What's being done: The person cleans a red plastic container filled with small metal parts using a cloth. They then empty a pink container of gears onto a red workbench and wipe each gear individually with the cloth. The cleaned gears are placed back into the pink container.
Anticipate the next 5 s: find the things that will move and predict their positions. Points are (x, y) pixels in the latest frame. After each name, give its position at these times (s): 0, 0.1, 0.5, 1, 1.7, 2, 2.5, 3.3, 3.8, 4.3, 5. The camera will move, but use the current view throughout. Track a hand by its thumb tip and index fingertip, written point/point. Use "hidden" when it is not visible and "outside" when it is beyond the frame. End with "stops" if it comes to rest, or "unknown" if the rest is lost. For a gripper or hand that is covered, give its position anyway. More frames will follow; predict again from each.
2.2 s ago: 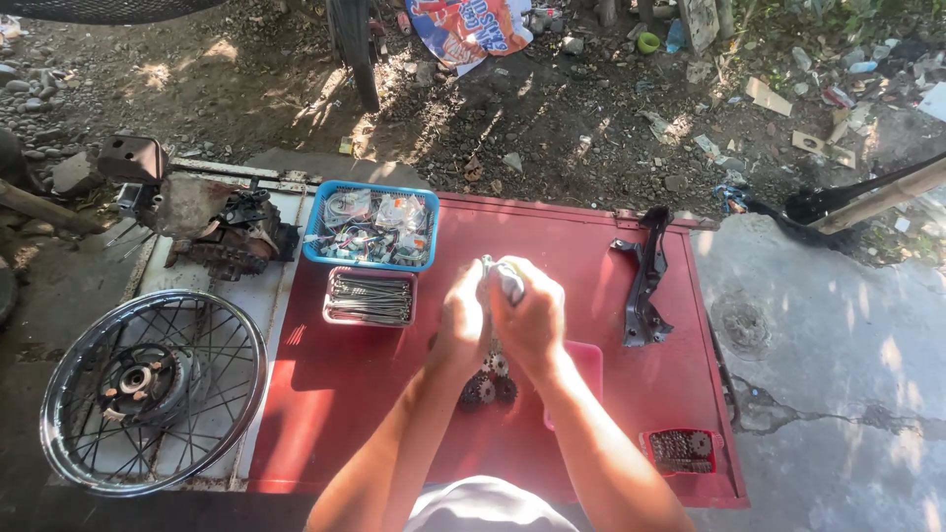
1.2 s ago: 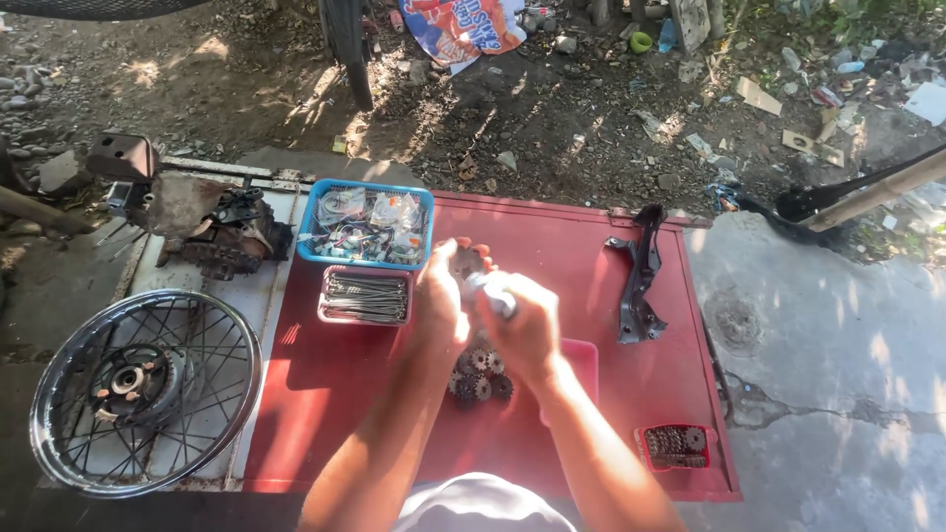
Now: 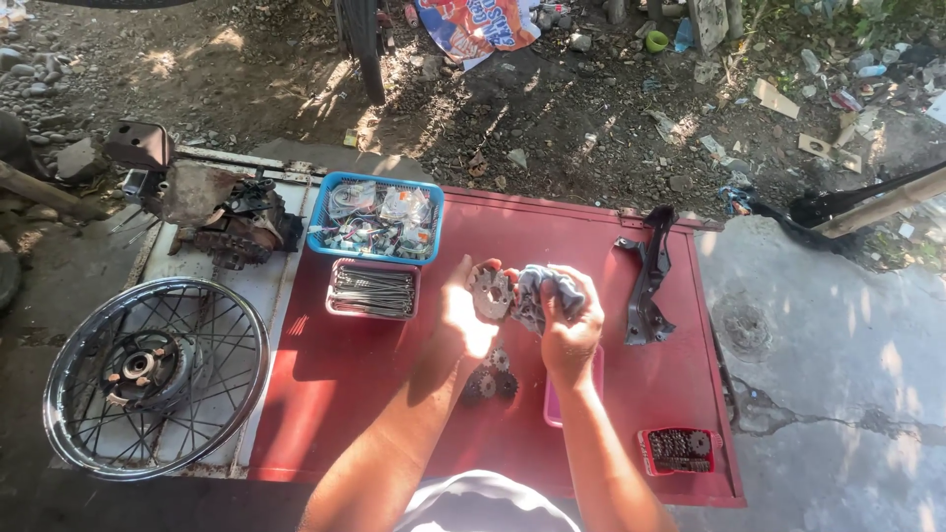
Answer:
metal sprocket gear: (491, 293) (493, 297) (494, 303) hidden hidden hidden hidden hidden (478, 264) hidden hidden
light blue-grey cloth: (544, 294) (542, 294) (544, 298) (506, 323) (515, 304) (512, 297) (515, 282) (497, 300) (498, 291) (502, 273) (492, 288)
left hand: (463, 256)/(493, 265) (466, 260)/(497, 269) (476, 261)/(506, 275) (483, 262)/(511, 277) (485, 266)/(511, 276) (483, 262)/(504, 270) (490, 265)/(517, 277) (470, 261)/(490, 267) (460, 240)/(480, 239) (477, 246)/(489, 246) (474, 252)/(496, 254)
right hand: (541, 281)/(548, 275) (538, 281)/(546, 275) (543, 282)/(550, 277) (493, 318)/(497, 311) (504, 291)/(493, 306) (503, 294)/(491, 300) (502, 283)/(495, 290) (480, 310)/(479, 278) (483, 284)/(481, 281) (488, 269)/(487, 262) (479, 272)/(477, 274)

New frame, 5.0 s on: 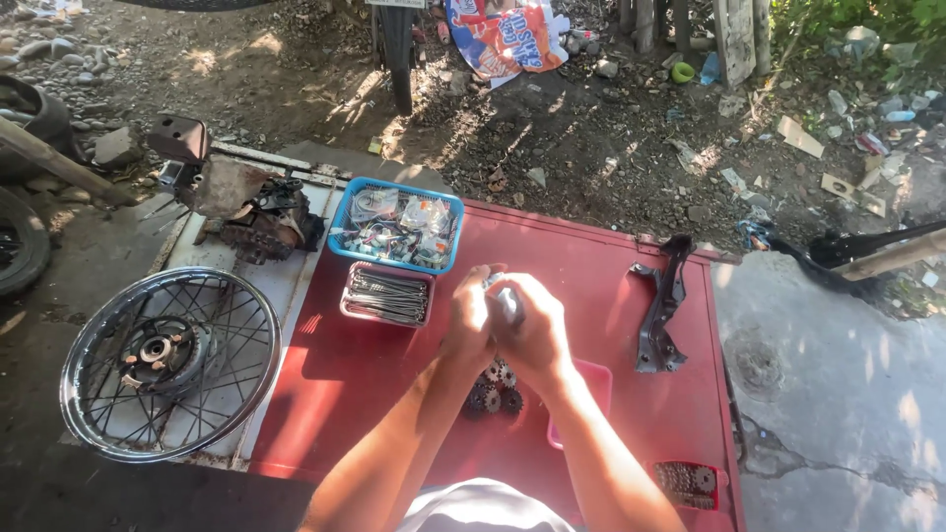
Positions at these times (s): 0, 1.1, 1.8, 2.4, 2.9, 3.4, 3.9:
left hand: (489, 265)/(511, 267) (485, 263)/(504, 260) (465, 261)/(482, 260) (483, 258)/(504, 259) (488, 266)/(507, 267) (484, 269)/(494, 281) (485, 264)/(497, 271)

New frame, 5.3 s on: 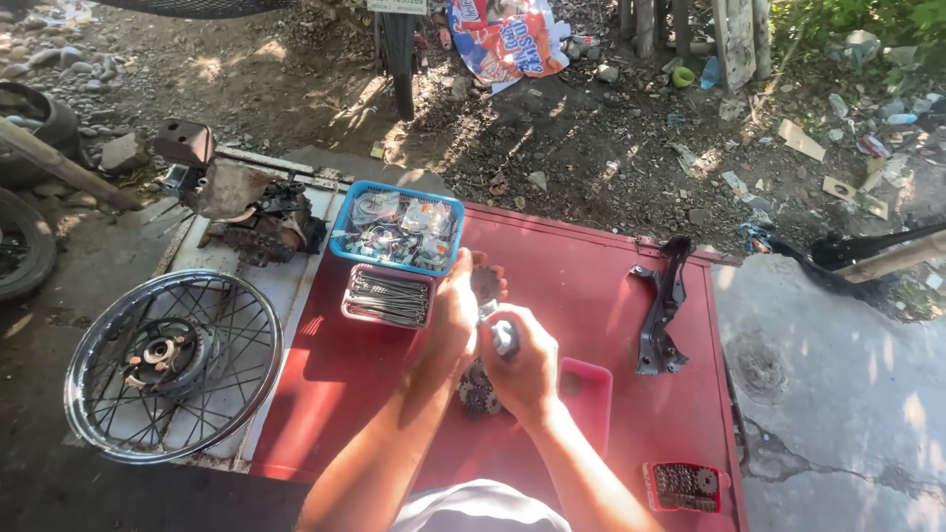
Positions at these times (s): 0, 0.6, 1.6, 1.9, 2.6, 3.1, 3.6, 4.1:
metal sprocket gear: (485, 285) hidden hidden hidden (513, 307) (515, 306) (500, 295) (516, 310)
light blue-grey cloth: (501, 332) (506, 330) (525, 323) (533, 325) (571, 307) (549, 314) (635, 327) (538, 330)
left hand: (460, 250)/(482, 261) (490, 260)/(511, 274) (515, 284)/(503, 280) (519, 295)/(507, 296) (528, 318)/(527, 309) (527, 313)/(528, 312) (513, 304)/(511, 299) (523, 311)/(533, 298)
right hand: (487, 321)/(490, 317) (488, 314)/(494, 309) (514, 309)/(521, 302) (513, 312)/(524, 304) (574, 287)/(581, 277) (563, 296)/(566, 285) (668, 296)/(675, 297) (537, 306)/(540, 297)

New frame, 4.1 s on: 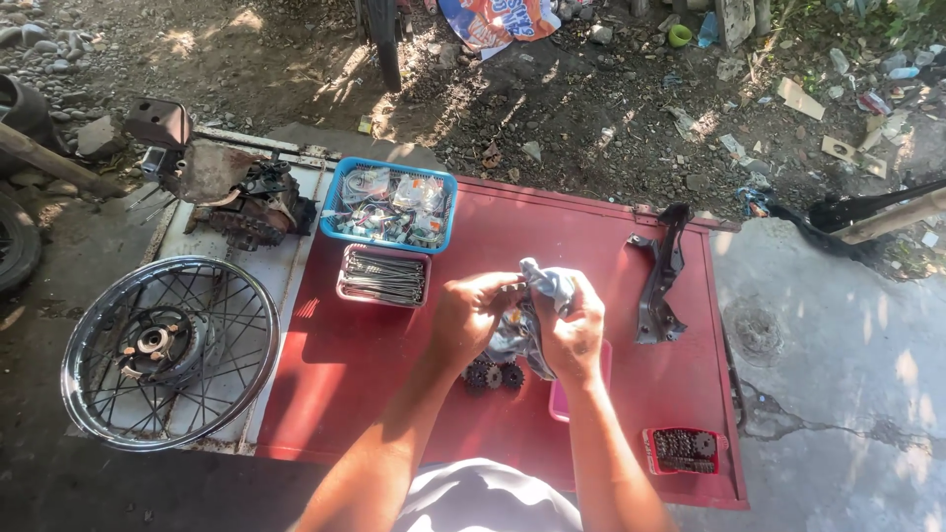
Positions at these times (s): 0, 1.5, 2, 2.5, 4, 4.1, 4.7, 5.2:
light blue-grey cloth: (534, 310) (542, 300) (550, 293) (537, 296) (549, 318) (547, 318) (551, 313) (555, 304)
left hand: (518, 291)/(528, 279) (525, 295)/(513, 287) (528, 295)/(509, 287) (523, 295)/(509, 287) (536, 299)/(547, 264) (532, 294)/(549, 264) (522, 297)/(537, 274) (522, 293)/(533, 275)
right hand: (532, 287)/(535, 277) (544, 282)/(543, 273) (541, 288)/(546, 277) (532, 294)/(540, 273) (537, 289)/(538, 285) (519, 292)/(529, 283) (550, 297)/(546, 292) (543, 289)/(544, 291)

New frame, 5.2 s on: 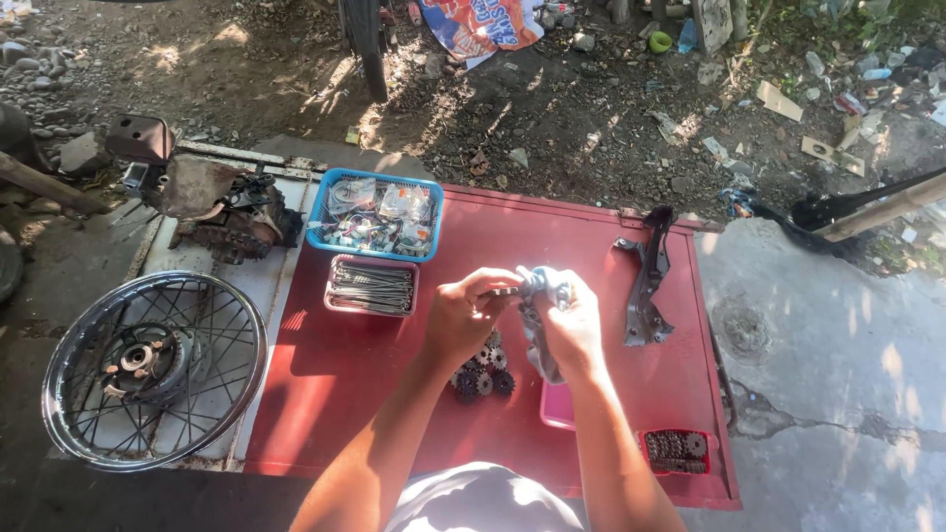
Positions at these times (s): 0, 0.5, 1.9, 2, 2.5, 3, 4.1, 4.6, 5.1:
metal sprocket gear: (503, 294) (500, 295) (513, 280) (501, 284) (508, 316) (515, 346) hidden (478, 308) (483, 291)
light blue-grey cloth: (542, 307) (537, 308) (572, 294) (567, 295) (498, 326) (590, 296) (487, 294) (491, 293) (487, 319)
left hand: (510, 297)/(520, 279) (516, 298)/(525, 290) (497, 281)/(511, 270) (485, 264)/(500, 261) (474, 268)/(491, 278) (528, 289)/(548, 306) (470, 276)/(503, 278) (455, 266)/(505, 267) (464, 258)/(513, 260)
right hand: (531, 293)/(532, 295) (529, 295)/(537, 293) (586, 268)/(584, 244) (583, 252)/(582, 247) (494, 314)/(491, 285) (612, 266)/(618, 263) (484, 308)/(477, 291) (491, 295)/(483, 293) (477, 305)/(474, 303)

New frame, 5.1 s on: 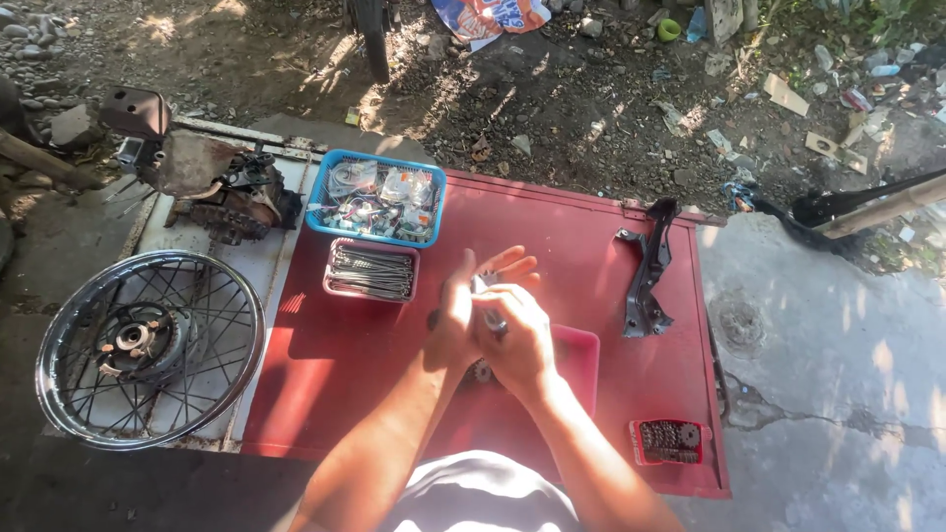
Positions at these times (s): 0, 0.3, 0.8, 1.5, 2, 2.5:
metal sprocket gear: (486, 282) (482, 285) (478, 294) (505, 289) (489, 290) hidden
light blue-grey cloth: (491, 310) (484, 316) (515, 309) (524, 337) (557, 288) (510, 283)
left hand: (468, 249)/(517, 252) (457, 249)/(510, 255) (452, 253)/(486, 271) (483, 261)/(501, 255) (469, 252)/(515, 258) (487, 259)/(518, 265)
right hand: (481, 296)/(478, 294) (474, 307)/(468, 304) (507, 302)/(503, 299) (509, 301)/(521, 294) (554, 274)/(560, 266) (505, 284)/(511, 267)

